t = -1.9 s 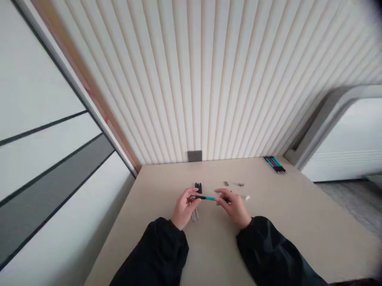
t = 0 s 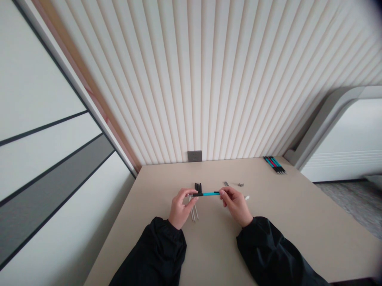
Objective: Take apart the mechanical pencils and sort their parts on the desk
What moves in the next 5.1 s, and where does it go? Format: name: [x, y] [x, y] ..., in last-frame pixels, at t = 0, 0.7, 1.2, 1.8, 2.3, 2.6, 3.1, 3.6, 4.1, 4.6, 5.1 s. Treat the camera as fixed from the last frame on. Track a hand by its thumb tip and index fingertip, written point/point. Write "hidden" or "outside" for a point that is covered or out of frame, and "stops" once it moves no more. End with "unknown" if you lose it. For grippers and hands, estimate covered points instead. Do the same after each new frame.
right hand: [221, 191]/[219, 194] [221, 190]/[220, 197] [223, 189]/[225, 203] [220, 193]/[218, 191] [224, 190]/[220, 191] [221, 191]/[219, 194] [222, 192]/[218, 189] [221, 191]/[221, 199] [225, 189]/[216, 189] stops

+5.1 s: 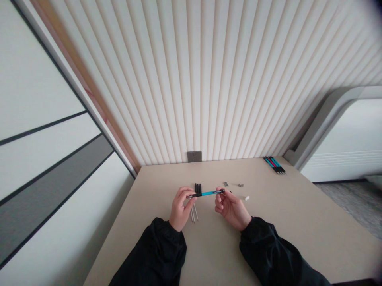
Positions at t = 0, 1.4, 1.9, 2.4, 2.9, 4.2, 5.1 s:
teal pencil with black grip: [205, 194] [211, 196] [212, 200] [262, 169] [267, 169] stops
left hand: [194, 198]/[196, 196] [199, 201]/[199, 204] [202, 206]/[200, 208] [203, 210]/[203, 214] stops
right hand: [224, 190]/[218, 191] [223, 192]/[216, 186] [212, 199]/[208, 198] [261, 173]/[261, 170] [266, 169]/[268, 171] [274, 177]/[273, 173] [276, 179]/[275, 176]

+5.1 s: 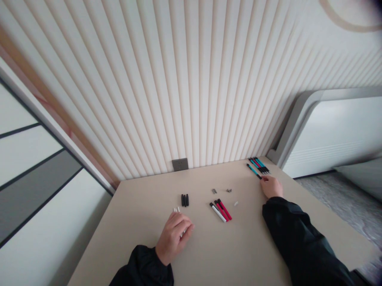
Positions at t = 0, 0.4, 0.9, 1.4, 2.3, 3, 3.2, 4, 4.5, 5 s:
teal pencil with black grip: [255, 172] [256, 168] [254, 165] [255, 165] [254, 170] stops
black grip section: [187, 200] [187, 200] [187, 200] [187, 200] [187, 200] [187, 200] [190, 200] [184, 203] [182, 206] [184, 210]
left hand: [191, 225]/[192, 231] [191, 226]/[192, 231] [192, 226]/[192, 231] [192, 226]/[192, 231] [180, 217]/[180, 216] [180, 224]/[181, 216] [179, 224]/[182, 216] [181, 209]/[183, 205] [183, 211]/[185, 211] [186, 214]/[187, 215]
right hand: [263, 181]/[261, 177] [261, 175]/[260, 173] [261, 173]/[259, 172] [262, 173]/[260, 171] [216, 195]/[210, 190] [188, 215]/[185, 208] [190, 210]/[190, 211] [188, 207]/[189, 208] [212, 193]/[210, 194] [214, 193]/[213, 198]

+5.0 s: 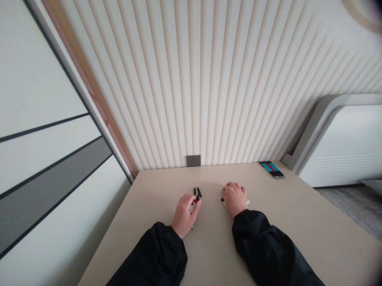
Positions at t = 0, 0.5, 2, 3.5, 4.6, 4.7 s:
thin white refill tube: hidden hidden hidden [199, 209] [214, 185] [213, 187]
small metal spring: hidden [207, 188] [204, 198] hidden hidden hidden
left hand: [199, 202]/[199, 203] [202, 204]/[202, 203] [202, 204]/[203, 201] [195, 198]/[195, 196] [205, 208]/[205, 205] [205, 208]/[205, 205]
right hand: [225, 188]/[224, 193] [211, 192]/[206, 189] [206, 198]/[204, 199] [201, 211]/[200, 212] [211, 192]/[209, 190] [210, 193]/[208, 192]

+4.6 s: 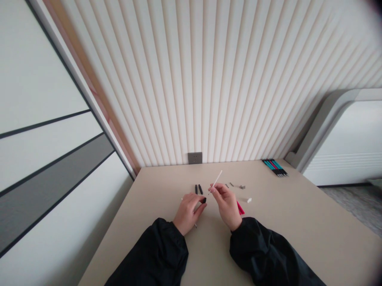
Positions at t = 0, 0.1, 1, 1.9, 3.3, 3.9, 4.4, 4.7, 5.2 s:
thin white refill tube: [215, 182] [214, 184] [209, 190] [211, 189] [205, 196] [206, 195] [206, 195] [204, 194] [202, 190]
left hand: [206, 205]/[206, 202] [206, 205]/[206, 202] [205, 203]/[205, 201] [204, 203]/[205, 200] [204, 204]/[205, 200] [204, 203]/[205, 201] [204, 203]/[205, 201] [203, 202]/[205, 193] [201, 201]/[202, 192]
right hand: [213, 189]/[210, 187] [211, 191]/[209, 190] [209, 194]/[206, 193] [211, 193]/[207, 192] [207, 196]/[207, 199] [208, 195]/[207, 199] [207, 195]/[207, 198] [207, 195]/[204, 195] [230, 187]/[229, 191]

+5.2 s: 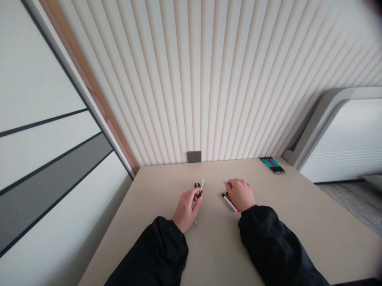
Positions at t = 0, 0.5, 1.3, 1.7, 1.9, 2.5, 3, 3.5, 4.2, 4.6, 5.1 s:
thin white refill tube: [201, 188] [199, 187] [195, 186] [196, 186] [199, 186] [196, 186] [196, 186] [196, 186] [188, 184] stops
white pencil barrel: [230, 203] [225, 200] [210, 195] [211, 196] [212, 196] [209, 194] [209, 194] [209, 194] [202, 191] stops
small white plastic piece: hidden hidden hidden hidden hidden [248, 198] [248, 198] [247, 193] [211, 189] stops
left hand: [200, 199]/[201, 190] [200, 199]/[206, 191] [202, 199]/[204, 194] [203, 200]/[205, 195] [203, 200]/[206, 194] [201, 199]/[204, 194] [200, 199]/[203, 194] [201, 199]/[203, 194] [194, 194]/[195, 191] stops
right hand: [229, 185]/[228, 189] [227, 199]/[227, 201] [210, 195]/[205, 197] [211, 196]/[204, 195] [208, 198]/[203, 193] [248, 196]/[248, 196] [248, 199]/[246, 197] [247, 197]/[244, 196] [213, 189]/[209, 189] [217, 192]/[213, 186] [216, 194]/[212, 189]

